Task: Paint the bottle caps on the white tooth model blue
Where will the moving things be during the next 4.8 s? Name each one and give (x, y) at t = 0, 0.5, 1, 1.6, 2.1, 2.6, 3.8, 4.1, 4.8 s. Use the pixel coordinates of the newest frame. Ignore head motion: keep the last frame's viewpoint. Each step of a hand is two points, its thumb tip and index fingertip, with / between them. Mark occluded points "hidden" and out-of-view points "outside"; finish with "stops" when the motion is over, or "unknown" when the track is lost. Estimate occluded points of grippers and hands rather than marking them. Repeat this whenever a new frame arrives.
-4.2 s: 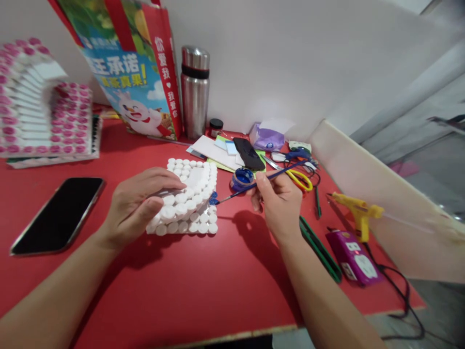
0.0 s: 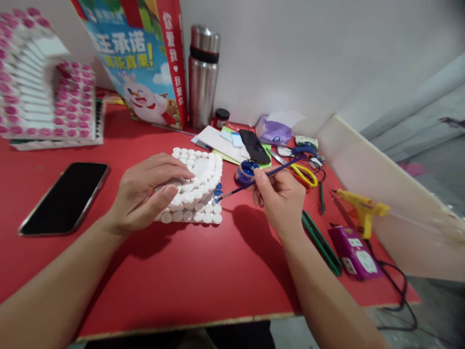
right hand: (254, 170)/(255, 183) (259, 165)/(261, 178) (260, 164)/(262, 179) (264, 165)/(266, 176) (255, 171)/(255, 183) (257, 170)/(258, 181) (250, 168)/(252, 180) (259, 159)/(263, 174) (246, 167)/(242, 179)

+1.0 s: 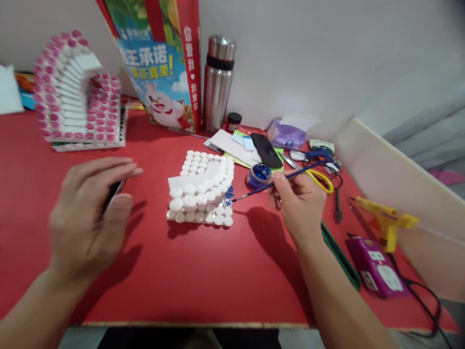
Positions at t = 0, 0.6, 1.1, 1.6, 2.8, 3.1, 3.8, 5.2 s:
left hand: (139, 198)/(149, 170) (197, 193)/(198, 179) (195, 195)/(204, 181) (193, 192)/(200, 180) (196, 195)/(204, 182) (197, 195)/(203, 183) (199, 195)/(207, 186) (200, 196)/(206, 186)
right hand: (273, 170)/(275, 184) (278, 170)/(278, 181) (267, 176)/(267, 187) (270, 175)/(270, 186) (263, 173)/(264, 185) (272, 164)/(276, 179) (259, 172)/(254, 183) (253, 179)/(248, 187)

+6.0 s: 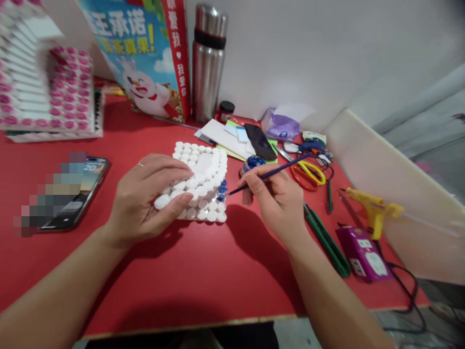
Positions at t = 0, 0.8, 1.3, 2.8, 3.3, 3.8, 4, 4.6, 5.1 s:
right hand: (247, 173)/(243, 184) (256, 170)/(251, 181) (254, 170)/(249, 181) (257, 170)/(251, 180) (254, 170)/(250, 179) (254, 173)/(247, 183) stops

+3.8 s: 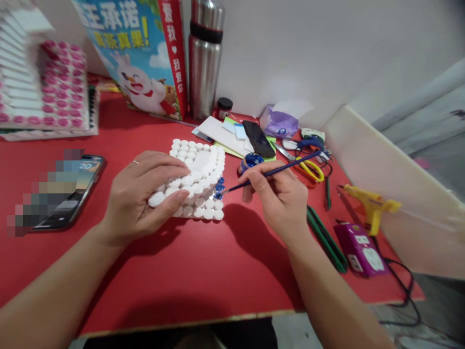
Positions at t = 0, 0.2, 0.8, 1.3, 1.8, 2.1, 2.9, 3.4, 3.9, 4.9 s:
blue paintbrush: (270, 173) (267, 174) (268, 173) (267, 174) (267, 174) (267, 174) (265, 174) (270, 173) (306, 161) (292, 143)
white bottle-cap tooth model: (191, 180) (191, 181) (191, 181) (191, 180) (191, 181) (191, 181) (190, 181) (191, 181) (192, 180) (200, 173)
left hand: (186, 189)/(194, 178) (187, 188)/(194, 178) (187, 189)/(194, 178) (186, 189)/(195, 178) (186, 189)/(194, 178) (186, 189)/(195, 178) (184, 187)/(193, 179) (183, 187)/(192, 179) (187, 193)/(193, 174) (193, 183)/(199, 161)
right hand: (251, 170)/(244, 180) (246, 173)/(241, 183) (246, 173)/(241, 182) (249, 172)/(244, 182) (252, 169)/(248, 180) (254, 168)/(249, 178) (246, 173)/(239, 182) (246, 173)/(239, 183) (292, 156)/(289, 160) (280, 140)/(277, 149)

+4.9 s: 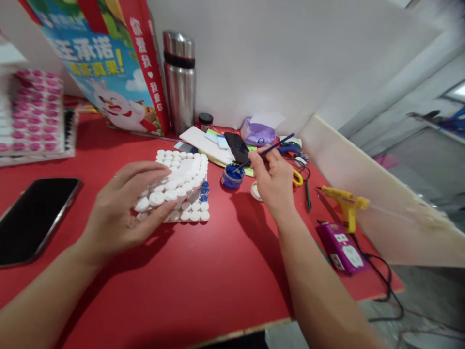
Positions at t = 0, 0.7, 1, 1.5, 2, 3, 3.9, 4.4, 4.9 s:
blue paintbrush: (263, 153) (284, 153) (268, 156) (279, 153) (275, 157) (246, 179) stops
left hand: (171, 199)/(174, 177) (166, 202)/(171, 174) (168, 203)/(172, 176) (167, 201)/(173, 175) (168, 200)/(170, 176) (165, 199)/(166, 172) stops
right hand: (252, 152)/(251, 160) (271, 144)/(269, 158) (257, 152)/(256, 163) (264, 148)/(263, 159) (266, 150)/(266, 161) (233, 175)/(230, 188) (225, 178)/(225, 189) (227, 176)/(227, 186) (230, 175)/(229, 185)

